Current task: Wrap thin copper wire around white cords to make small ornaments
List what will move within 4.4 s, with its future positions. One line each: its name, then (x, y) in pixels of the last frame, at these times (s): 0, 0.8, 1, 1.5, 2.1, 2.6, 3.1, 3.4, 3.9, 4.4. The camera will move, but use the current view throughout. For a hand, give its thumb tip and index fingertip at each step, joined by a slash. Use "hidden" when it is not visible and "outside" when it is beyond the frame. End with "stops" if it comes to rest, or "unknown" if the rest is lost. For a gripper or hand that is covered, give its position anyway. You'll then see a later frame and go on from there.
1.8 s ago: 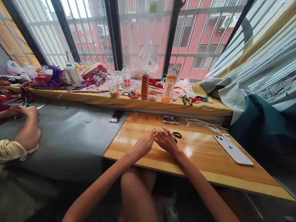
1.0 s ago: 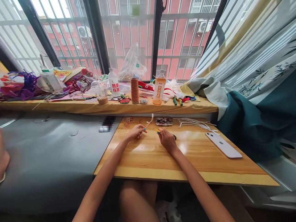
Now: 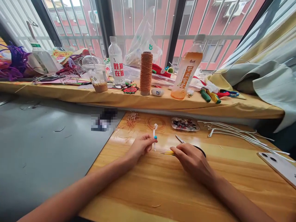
knotted white cord with copper wire: (154, 132) (156, 143) (156, 143) (157, 143) (168, 143) (182, 158) (162, 138) (159, 141) (160, 142) (161, 143)
yellow tweezers: (170, 153) (165, 157) (163, 158) (164, 159) (170, 167) (174, 164) (168, 154) (169, 156) stops
left hand: (158, 138)/(155, 144) (157, 145)/(156, 151) (157, 145)/(156, 152) (158, 146)/(157, 151) (165, 157)/(165, 159) (164, 160)/(168, 161) (163, 148)/(164, 149) (162, 148)/(161, 152) (163, 150)/(162, 153) (163, 151)/(162, 156)
right hand: (177, 153)/(170, 149) (175, 161)/(164, 155) (173, 163)/(163, 155) (172, 163)/(163, 160) (168, 162)/(177, 176) (171, 159)/(177, 172) (175, 158)/(169, 156) (176, 159)/(169, 157) (173, 160)/(167, 160) (173, 157)/(166, 154)

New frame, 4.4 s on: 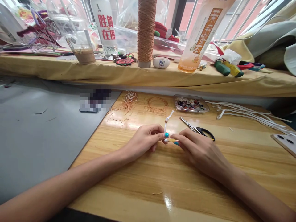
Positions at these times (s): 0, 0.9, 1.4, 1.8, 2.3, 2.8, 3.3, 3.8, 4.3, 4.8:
knotted white cord with copper wire: (166, 125) (161, 134) (161, 135) (161, 137) (160, 136) (160, 134) (162, 135) (163, 137) (165, 138) (174, 147)
yellow tweezers: (174, 141) (171, 145) (170, 144) (171, 148) (169, 147) (171, 143) (173, 143) (173, 143) (173, 140) (176, 138)
left hand: (168, 135)/(166, 140) (161, 128)/(164, 128) (162, 129)/(164, 128) (163, 132)/(163, 132) (165, 129)/(160, 131) (166, 127)/(156, 130) (169, 129)/(159, 134) (169, 131)/(160, 136) (169, 130)/(160, 136) (167, 136)/(174, 136)
right hand: (180, 141)/(171, 137) (178, 148)/(171, 147) (179, 146)/(173, 147) (177, 150)/(166, 141) (177, 148)/(171, 148) (180, 144)/(170, 142) (184, 145)/(172, 142) (183, 145)/(172, 143) (178, 145)/(170, 138) (180, 140)/(174, 138)

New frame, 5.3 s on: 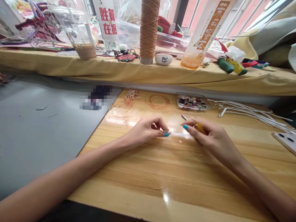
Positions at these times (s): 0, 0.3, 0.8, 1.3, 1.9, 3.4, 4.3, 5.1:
knotted white cord with copper wire: (177, 134) (160, 185) (149, 179) (157, 164) (177, 138) (178, 138) (178, 141) (177, 142)
yellow tweezers: (199, 128) (180, 148) (167, 214) (167, 186) (194, 144) (194, 146) (194, 141) (198, 137)
left hand: (167, 132)/(166, 133) (159, 128)/(164, 131) (157, 155)/(156, 157) (153, 156)/(153, 158) (174, 133)/(174, 133) (175, 135)/(173, 136) (171, 135)/(172, 138) (175, 140)/(174, 137)
right hand: (186, 128)/(182, 126) (171, 148)/(167, 138) (161, 203)/(150, 185) (167, 171)/(161, 167) (180, 141)/(173, 139) (180, 140)/(178, 141) (180, 138)/(177, 136) (182, 136)/(177, 135)

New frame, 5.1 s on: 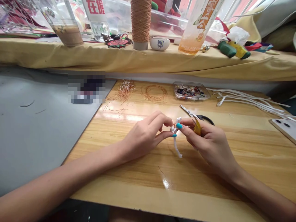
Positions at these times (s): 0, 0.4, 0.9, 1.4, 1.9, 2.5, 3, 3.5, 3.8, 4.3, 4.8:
knotted white cord with copper wire: (175, 133) (174, 134) (176, 132) (175, 132) (179, 129) (172, 124) (174, 127) (178, 126) (176, 128) (174, 123) (172, 125)
yellow tweezers: (197, 126) (197, 127) (195, 134) (192, 136) (200, 145) (199, 132) (193, 130) (196, 129) (193, 129) (187, 134) (205, 123)
left hand: (173, 131)/(172, 128) (172, 131)/(172, 130) (172, 129)/(170, 125) (170, 128)/(171, 129) (174, 124)/(178, 128) (171, 124)/(172, 125) (170, 128)/(173, 128) (171, 126)/(180, 125) (172, 130)/(175, 129) (173, 132)/(173, 124) (161, 125)/(166, 123)
right hand: (180, 126)/(175, 126) (179, 129)/(174, 126) (181, 129)/(176, 125) (181, 130)/(174, 127) (188, 131)/(176, 126) (177, 131)/(173, 134) (176, 133)/(175, 144) (179, 132)/(180, 143) (177, 136)/(179, 145) (177, 134)/(174, 137) (186, 118)/(173, 127)

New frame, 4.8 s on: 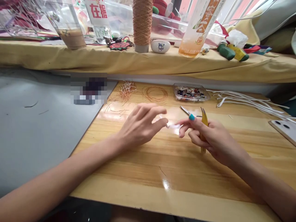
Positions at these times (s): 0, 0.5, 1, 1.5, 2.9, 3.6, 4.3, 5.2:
knotted white cord with copper wire: (172, 126) (169, 125) (181, 123) (172, 128) (172, 135) (175, 133) (178, 141) (171, 133)
yellow tweezers: (204, 123) (187, 142) (197, 130) (193, 132) (188, 131) (187, 131) (186, 131) (184, 135)
left hand: (161, 125)/(166, 124) (166, 146)/(175, 145) (170, 127)/(172, 119) (171, 128)/(171, 128) (169, 134)/(167, 132) (167, 134)/(168, 130) (168, 137)/(173, 132) (166, 131)/(168, 132)
right hand: (186, 119)/(173, 127) (168, 150)/(162, 158) (178, 130)/(175, 143) (174, 132)/(176, 148) (174, 132)/(169, 136) (175, 132)/(171, 137) (175, 131)/(171, 137) (174, 133)/(168, 133)

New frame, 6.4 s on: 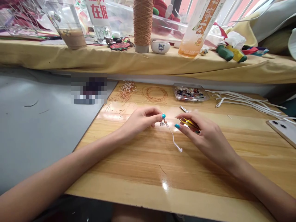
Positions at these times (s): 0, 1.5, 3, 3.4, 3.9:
knotted white cord with copper wire: (168, 127) (168, 130) (166, 137) (164, 135) (162, 136)
yellow tweezers: (189, 124) (175, 130) (173, 134) (171, 132) (169, 134)
left hand: (164, 116)/(163, 120) (168, 118)/(165, 120) (165, 128)/(171, 134) (165, 122)/(167, 126) (166, 123)/(167, 125)
right hand: (180, 124)/(176, 118) (179, 131)/(177, 129) (178, 134)/(172, 134) (178, 132)/(173, 132) (176, 133)/(171, 134)

